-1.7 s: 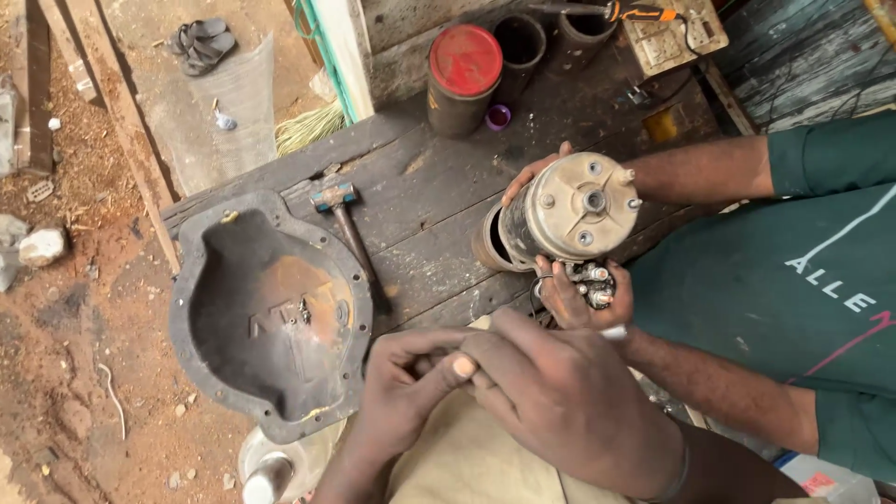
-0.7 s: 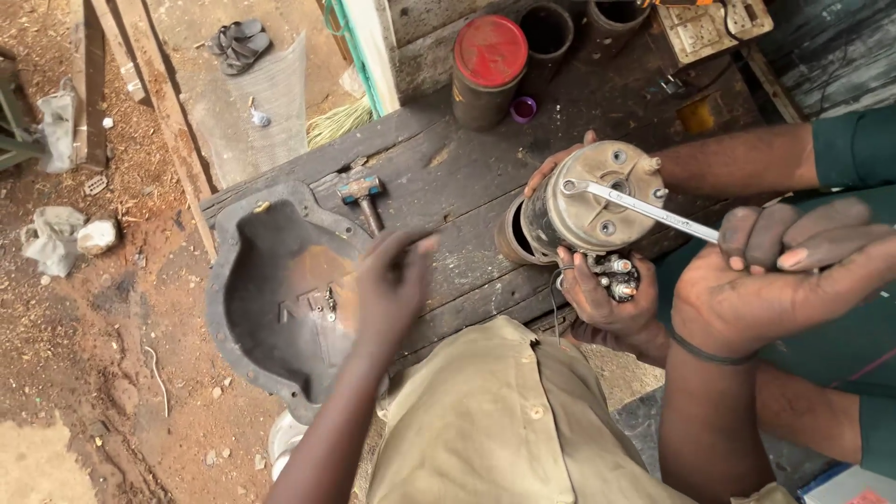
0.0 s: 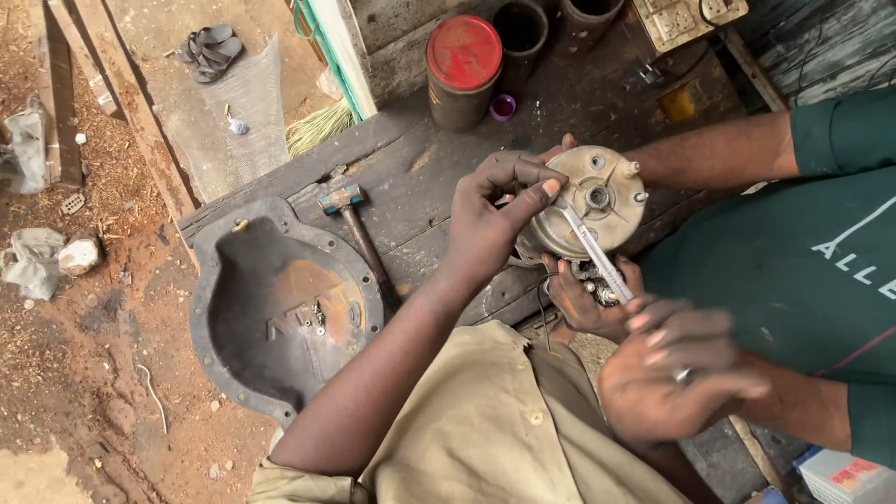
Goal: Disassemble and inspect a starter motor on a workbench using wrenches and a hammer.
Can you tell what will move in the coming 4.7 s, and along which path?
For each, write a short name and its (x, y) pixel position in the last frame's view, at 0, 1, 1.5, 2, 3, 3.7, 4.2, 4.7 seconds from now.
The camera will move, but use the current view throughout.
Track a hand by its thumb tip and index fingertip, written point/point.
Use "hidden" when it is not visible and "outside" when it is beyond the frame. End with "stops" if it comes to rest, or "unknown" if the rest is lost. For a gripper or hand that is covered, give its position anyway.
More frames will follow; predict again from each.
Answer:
silver ring wrench: (616, 283) (641, 277) (657, 229) (654, 172) (351, 156) (528, 290) (620, 112) (461, 255)
long through bolt: (543, 203) (554, 205) (556, 200) (550, 204) hidden hidden (563, 192) (544, 195)
left hand: (549, 187)/(549, 180) (546, 177)/(567, 136) (542, 165)/(563, 126) (534, 167)/(560, 126) (566, 204)/(571, 165) (564, 222)/(545, 196) (547, 209)/(542, 179) (559, 206)/(541, 178)
right hand: (763, 398)/(671, 353) (827, 305)/(722, 345) (855, 198)/(765, 246) (826, 47)/(757, 127) (282, 170)/(340, 158) (466, 431)/(483, 403) outside (363, 347)/(361, 331)

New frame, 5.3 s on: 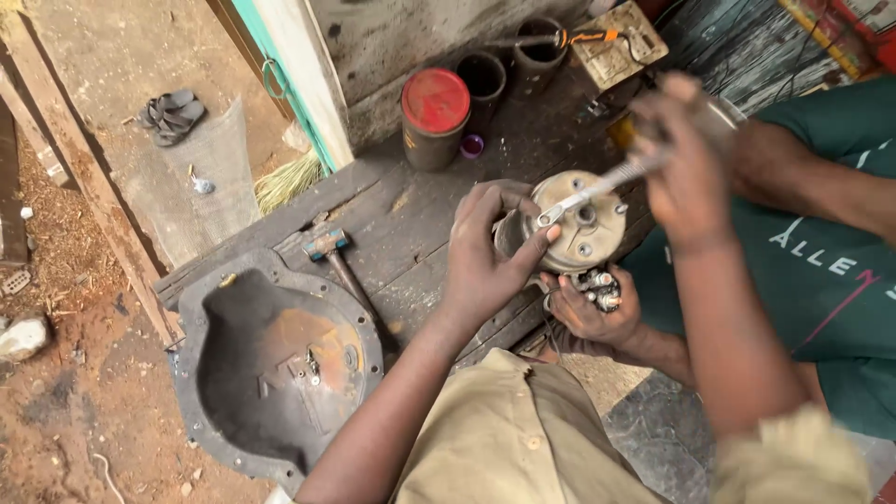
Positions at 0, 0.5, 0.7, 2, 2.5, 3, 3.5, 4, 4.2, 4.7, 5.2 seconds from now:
silver ring wrench: (630, 171) (383, 224) (494, 318) (630, 181) (502, 285) (648, 210) (480, 281) (640, 180) (530, 158) (606, 323) (633, 312)
long through bolt: (543, 220) hidden hidden (549, 227) (549, 223) (539, 220) (539, 219) (548, 226) (551, 232) (555, 230) (570, 237)
left hand: (556, 234)/(532, 212) (558, 243)/(546, 218) (565, 244)/(552, 223) (551, 229)/(549, 209) (551, 242)/(550, 215) (550, 228)/(543, 209) (552, 237)/(542, 214) (557, 237)/(544, 222) (560, 246)/(537, 235) (554, 247)/(556, 216) (558, 249)/(565, 216)
right hand: (667, 112)/(661, 106) (400, 285)/(389, 229) (466, 359)/(453, 333) (657, 150)/(648, 144) (445, 356)/(450, 338) (706, 183)/(676, 181) (435, 316)/(433, 292) (657, 169)/(634, 164) (516, 161)/(520, 154) (583, 317)/(570, 306) (618, 307)/(610, 303)

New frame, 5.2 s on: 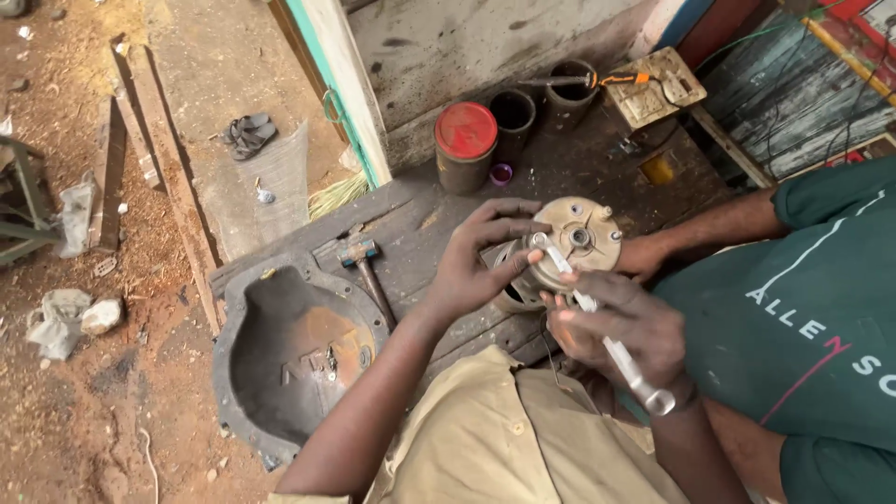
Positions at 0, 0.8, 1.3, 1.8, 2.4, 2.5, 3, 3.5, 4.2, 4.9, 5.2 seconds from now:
silver ring wrench: (595, 319) (668, 289) (701, 293) (690, 312) (650, 280) (649, 279) (644, 257) (646, 253) (644, 253) (638, 253) (635, 254)
left hand: (534, 254)/(543, 224) (539, 250)/(532, 241) (538, 248)/(558, 229) (538, 253)/(548, 217) (557, 244)/(544, 223) (553, 245)/(538, 229) (549, 247)/(540, 232) (546, 252)/(521, 245) (548, 248)/(534, 232) (543, 245)/(524, 230) (546, 238)/(519, 241)
right hand: (581, 313)/(573, 307) (670, 312)/(659, 282) (709, 311)/(687, 283) (701, 314)/(678, 294) (630, 247)/(612, 232) (630, 247)/(613, 232) (624, 240)/(615, 215) (628, 240)/(613, 218) (624, 240)/(607, 225) (620, 241)/(605, 223) (616, 241)/(602, 223)

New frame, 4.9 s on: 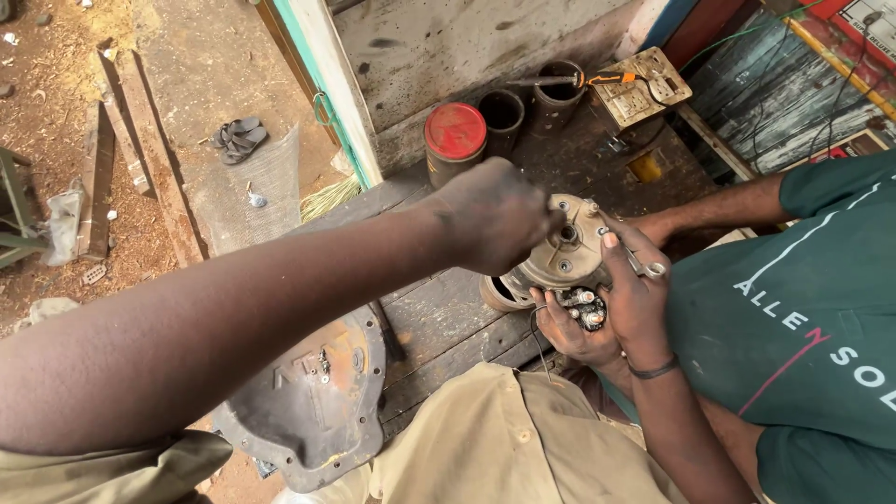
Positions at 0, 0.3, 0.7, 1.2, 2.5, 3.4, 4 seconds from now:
left hand: (532, 241)/(513, 227) (535, 235)/(509, 238) (521, 235)/(506, 234) (532, 237)/(515, 225) (516, 241)/(525, 214) (545, 187)/(554, 181) (411, 196)/(384, 189)

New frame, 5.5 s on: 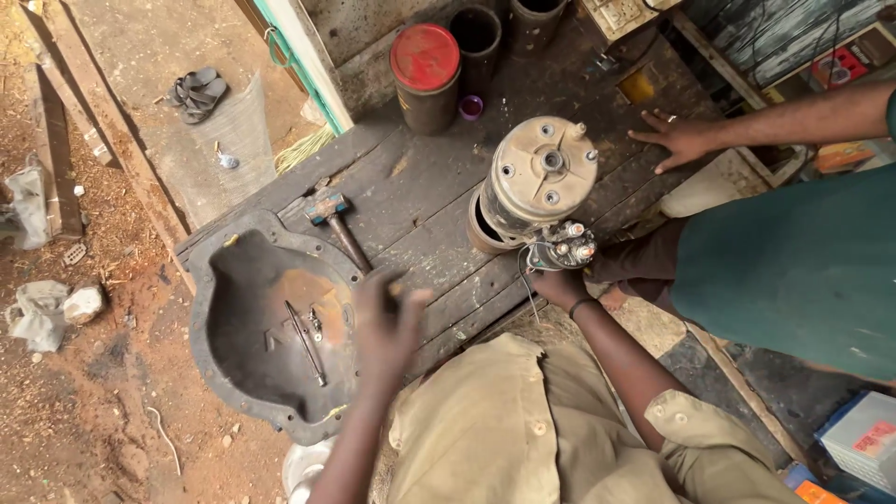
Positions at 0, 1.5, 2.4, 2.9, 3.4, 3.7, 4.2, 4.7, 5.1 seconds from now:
starter motor: (538, 189) (560, 128) (550, 177) (545, 167) (543, 169) (551, 170) (568, 172) (573, 186) (586, 197)
left hand: (426, 296)/(396, 273) (565, 227)/(500, 170) (518, 238)/(505, 233) (508, 216)/(487, 203) (501, 221)/(513, 224) (505, 213)/(508, 216) (520, 184)/(513, 194) (511, 189)/(491, 190) (523, 201)/(492, 195)
right hand: (524, 265)/(529, 251) (572, 136)/(562, 113) (566, 163)/(567, 187) (553, 180)/(577, 179) (533, 184)/(569, 145) (536, 205)/(572, 144) (550, 199)/(585, 153) (615, 261)/(600, 273) (558, 319)/(548, 329)

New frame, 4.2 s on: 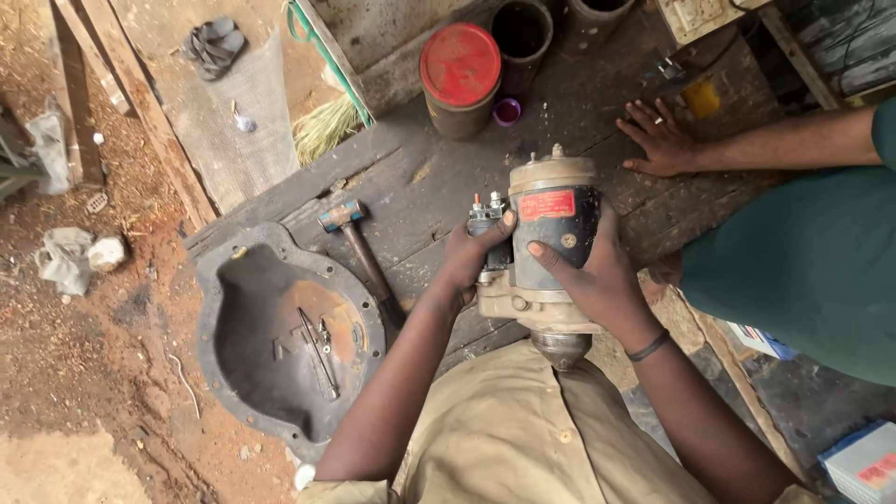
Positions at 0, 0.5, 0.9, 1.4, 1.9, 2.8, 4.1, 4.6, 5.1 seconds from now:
starter motor: (549, 255) (548, 244) (550, 246) (561, 258) (567, 251) (551, 237) (595, 228) (595, 270) (554, 238)
wooden tool drawer: hidden hidden (576, 323) (574, 338) (573, 344) (582, 349) stops
left hand: (510, 216)/(506, 213) (500, 221)/(484, 203) (511, 235)/(485, 210) (523, 248)/(497, 226) (536, 239)/(517, 219) (516, 228)/(506, 214) (544, 275)/(494, 199) (530, 295)/(489, 208) (521, 283)/(468, 198)
right hand: (536, 249)/(589, 190) (612, 280)/(596, 286) (549, 314)/(539, 320) (569, 308)/(549, 307) (587, 314)/(563, 315) (624, 341)/(619, 360) (753, 198)/(615, 163) (750, 257)/(627, 220) (593, 354)/(601, 337)

